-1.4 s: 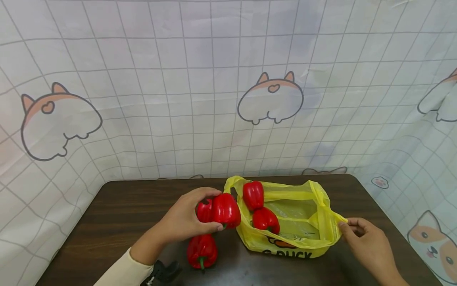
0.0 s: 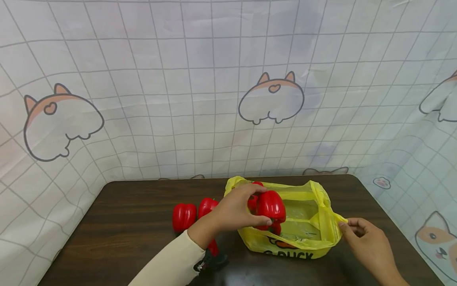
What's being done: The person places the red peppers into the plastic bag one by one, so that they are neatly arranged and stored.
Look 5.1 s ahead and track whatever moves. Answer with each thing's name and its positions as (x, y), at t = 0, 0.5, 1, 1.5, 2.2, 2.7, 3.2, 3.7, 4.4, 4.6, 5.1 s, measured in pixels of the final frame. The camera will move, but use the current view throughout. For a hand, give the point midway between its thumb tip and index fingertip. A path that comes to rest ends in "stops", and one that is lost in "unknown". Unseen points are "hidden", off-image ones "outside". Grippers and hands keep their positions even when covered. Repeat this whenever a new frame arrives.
red bell pepper: (271, 207) (281, 205) (288, 207) (289, 211) (284, 219) (284, 224) stops
left hand: (267, 203) (277, 202) (283, 204) (286, 207) (281, 216) (277, 220) (261, 207) (240, 203) (211, 201) (205, 202) (193, 208)

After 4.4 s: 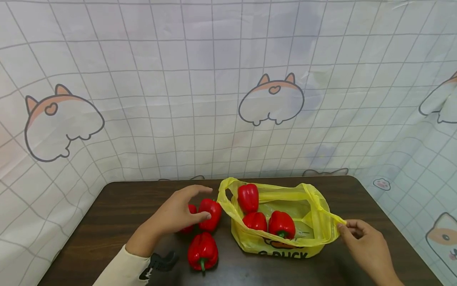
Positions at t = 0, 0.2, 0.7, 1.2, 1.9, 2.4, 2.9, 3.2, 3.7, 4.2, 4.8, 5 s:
red bell pepper: (189, 216) (189, 216) (189, 216) (189, 216) (186, 216) (184, 206) (189, 201) (193, 196) (212, 189) (232, 189) (250, 191) (253, 193)
left hand: (211, 202) (205, 202) (193, 209) (188, 217) (185, 214) (183, 205) (187, 201) (192, 196) (209, 190) (227, 189) (246, 189) (251, 190)

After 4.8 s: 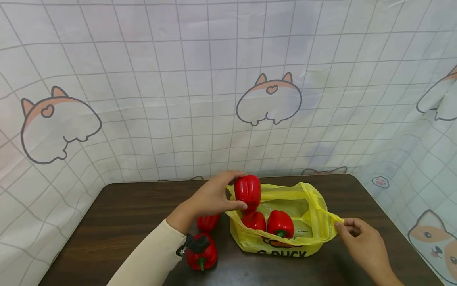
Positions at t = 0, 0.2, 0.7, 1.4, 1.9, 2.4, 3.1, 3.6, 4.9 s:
red bell pepper: (248, 191) (251, 193) (261, 194) (269, 196) (270, 194) (270, 194) (273, 200) stops
left hand: (244, 188) (249, 190) (259, 192) (266, 192) (268, 191) (268, 192) (270, 192) (275, 194) (224, 208)

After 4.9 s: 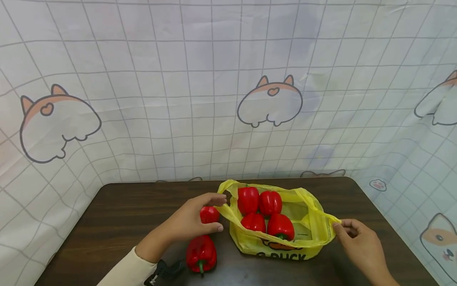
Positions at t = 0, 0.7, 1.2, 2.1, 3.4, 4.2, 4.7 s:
red bell pepper: (201, 254) (201, 254) (201, 254) (207, 252) (238, 251) (251, 232) (266, 220)
left hand: (225, 210) (201, 227) (199, 243) (199, 248) (218, 238) (237, 223) (255, 215)

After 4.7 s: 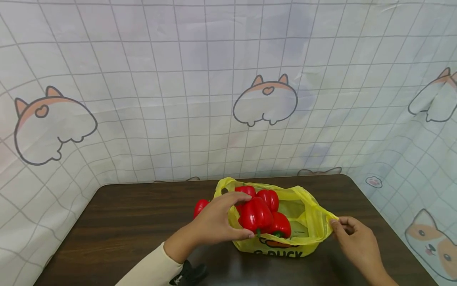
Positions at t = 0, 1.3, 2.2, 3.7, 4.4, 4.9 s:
red bell pepper: (256, 215) (283, 211) (295, 210) (305, 225) (302, 230) (302, 230)
left hand: (251, 213) (277, 208) (289, 206) (299, 220) (284, 214) (262, 203)

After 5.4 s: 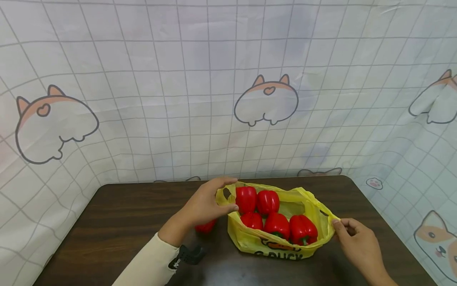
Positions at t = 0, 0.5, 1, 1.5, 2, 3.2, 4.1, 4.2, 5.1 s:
red bell pepper: (206, 226) (206, 226) (206, 226) (206, 226) (209, 214) (206, 188) (227, 184) (232, 185) (267, 195)
left hand: (236, 192) (216, 190) (203, 199) (203, 210) (204, 212) (196, 191) (215, 185) (220, 186) (253, 192)

